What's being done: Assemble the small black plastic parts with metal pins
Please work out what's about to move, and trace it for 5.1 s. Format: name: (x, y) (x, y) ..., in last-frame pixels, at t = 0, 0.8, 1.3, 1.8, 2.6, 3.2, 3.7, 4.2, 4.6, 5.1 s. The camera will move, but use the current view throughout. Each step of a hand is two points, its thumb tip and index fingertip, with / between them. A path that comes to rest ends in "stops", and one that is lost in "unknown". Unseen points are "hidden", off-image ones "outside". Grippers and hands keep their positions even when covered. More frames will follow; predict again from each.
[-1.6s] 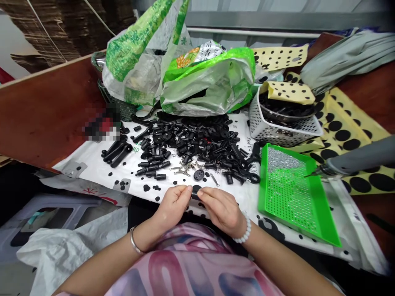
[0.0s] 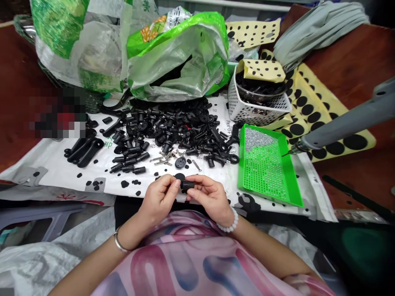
black plastic cylindrical part: (187, 185) (186, 178) (185, 179) (182, 178) (180, 181) (134, 161) hidden hidden hidden hidden
left hand: (178, 182)/(175, 192) (182, 178)/(178, 184) (177, 182)/(176, 188) (174, 183)/(171, 188) (172, 187)/(171, 192) (133, 166)/(133, 164) (134, 171)/(130, 160) (145, 165)/(136, 156) (141, 166)/(134, 158) (137, 166)/(132, 160)
right hand: (189, 191)/(185, 179) (192, 183)/(185, 173) (189, 182)/(183, 175) (185, 181)/(179, 175) (181, 184)/(177, 175) (170, 193)/(165, 181) (176, 194)/(170, 185) (181, 194)/(173, 186) (179, 190)/(171, 184) (175, 132)/(172, 130)

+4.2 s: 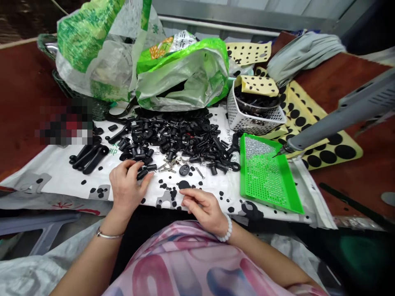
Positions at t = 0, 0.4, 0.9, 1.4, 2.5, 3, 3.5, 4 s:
black plastic cylindrical part: hidden hidden hidden hidden (176, 179) (177, 184) (205, 175) (208, 187)
left hand: (150, 172)/(142, 163) (147, 173)/(140, 165) (143, 173)/(139, 166) (135, 175)/(135, 169) (175, 180)/(173, 171) (191, 179)/(189, 173) (206, 177)/(207, 172) (208, 188)/(207, 181)
right hand: (187, 201)/(179, 193) (185, 197)/(178, 191) (181, 141)/(177, 139) (171, 120)/(171, 119) (179, 183)/(176, 178) (204, 184)/(201, 177) (230, 139)/(227, 139) (225, 140)/(222, 138)

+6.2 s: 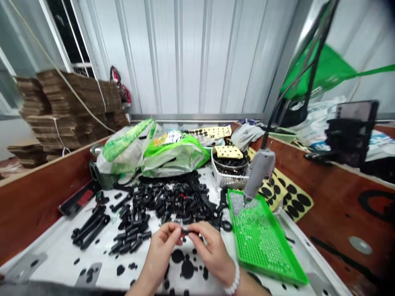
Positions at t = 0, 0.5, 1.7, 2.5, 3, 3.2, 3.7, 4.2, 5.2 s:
black plastic cylindrical part: (183, 232) (180, 254) (183, 246) (181, 263) (177, 275) (176, 275) (171, 278) (170, 275) (112, 232)
left hand: (182, 228)/(182, 229) (181, 242)/(179, 244) (179, 250)/(177, 251) (170, 267)/(176, 264) (165, 264)/(163, 291) (161, 266)/(159, 293) (161, 282)/outside (161, 276)/(162, 291) (105, 232)/(103, 240)
right hand: (193, 234)/(187, 231) (201, 249)/(197, 248) (188, 253)/(181, 241) (179, 264)/(180, 269) (183, 281)/(171, 276) (176, 283)/(166, 276) (170, 269)/outside (169, 268)/(170, 283) (167, 265)/(164, 273)

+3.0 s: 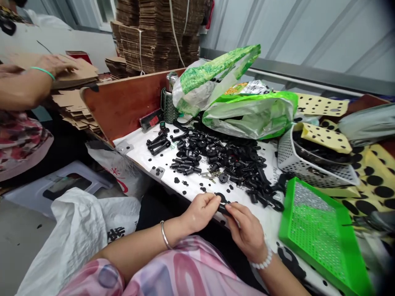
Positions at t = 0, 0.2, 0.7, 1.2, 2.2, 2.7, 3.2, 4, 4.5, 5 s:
black plastic cylindrical part: (223, 209) (223, 208) (218, 208) (218, 205) (171, 154) stops
left hand: (220, 197)/(213, 211) (216, 196)/(210, 210) (215, 205)/(211, 213) (216, 202)/(214, 211) (169, 151)/(166, 156) (158, 152)/(161, 152) (176, 157)/(172, 153) (172, 157)/(169, 150) (164, 153)/(162, 148) (233, 154)/(231, 149)
right hand: (230, 215)/(226, 207) (226, 214)/(223, 205) (226, 202)/(221, 220) (227, 201)/(222, 210) (223, 199)/(216, 202) (227, 200)/(221, 202) (259, 199)/(251, 200) (241, 163)/(240, 164) (251, 167)/(249, 167) (285, 183)/(282, 183)

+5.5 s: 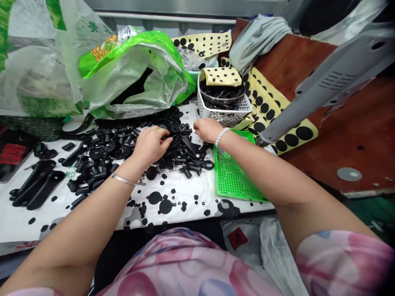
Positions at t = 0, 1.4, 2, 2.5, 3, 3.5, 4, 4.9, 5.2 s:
black plastic cylindrical part: hidden (134, 184) (131, 185) (138, 195) (144, 189) (145, 195) (143, 197) (138, 207) (72, 212)
small metal pin: hidden hidden (148, 181) (136, 207) hidden hidden hidden hidden hidden
left hand: (173, 139)/(171, 136) (135, 187)/(138, 175) (129, 187)/(137, 177) (134, 185)/(139, 184) (142, 195)/(139, 189) (138, 200)/(136, 197) (137, 202)/(135, 201) (127, 212)/(129, 216) (66, 216)/(71, 213)
right hand: (196, 133)/(195, 132) (188, 138)/(187, 137) (145, 191)/(147, 173) (141, 200)/(140, 196) (149, 187)/(146, 183) (144, 198)/(142, 187) (150, 199)/(142, 192) (143, 206)/(141, 201) (130, 212)/(125, 197)

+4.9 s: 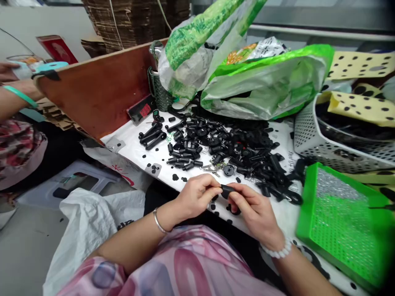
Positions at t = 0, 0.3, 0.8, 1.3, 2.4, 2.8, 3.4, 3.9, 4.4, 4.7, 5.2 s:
black plastic cylindrical part: (227, 190) (179, 163) (162, 151) hidden hidden hidden hidden hidden hidden hidden hidden
small metal pin: hidden hidden hidden hidden hidden hidden hidden hidden (325, 163) (345, 194) (305, 171)
left hand: (222, 188)/(218, 192) (177, 164)/(176, 163) (164, 152)/(165, 147) (178, 167)/(168, 143) (163, 139)/(167, 131) (147, 133)/(162, 133) (155, 137)/(160, 132) (263, 152)/(260, 149) (271, 152)/(266, 151) (271, 149)/(268, 150) (275, 173)/(271, 170)
right hand: (230, 191)/(225, 187) (223, 189)/(217, 175) (188, 152)/(184, 151) (179, 141)/(178, 144) (209, 146)/(208, 143) (210, 190)/(211, 198) (286, 151)/(284, 149) (281, 139)/(282, 136) (332, 169)/(324, 163) (357, 201)/(345, 191) (311, 179)/(301, 165)

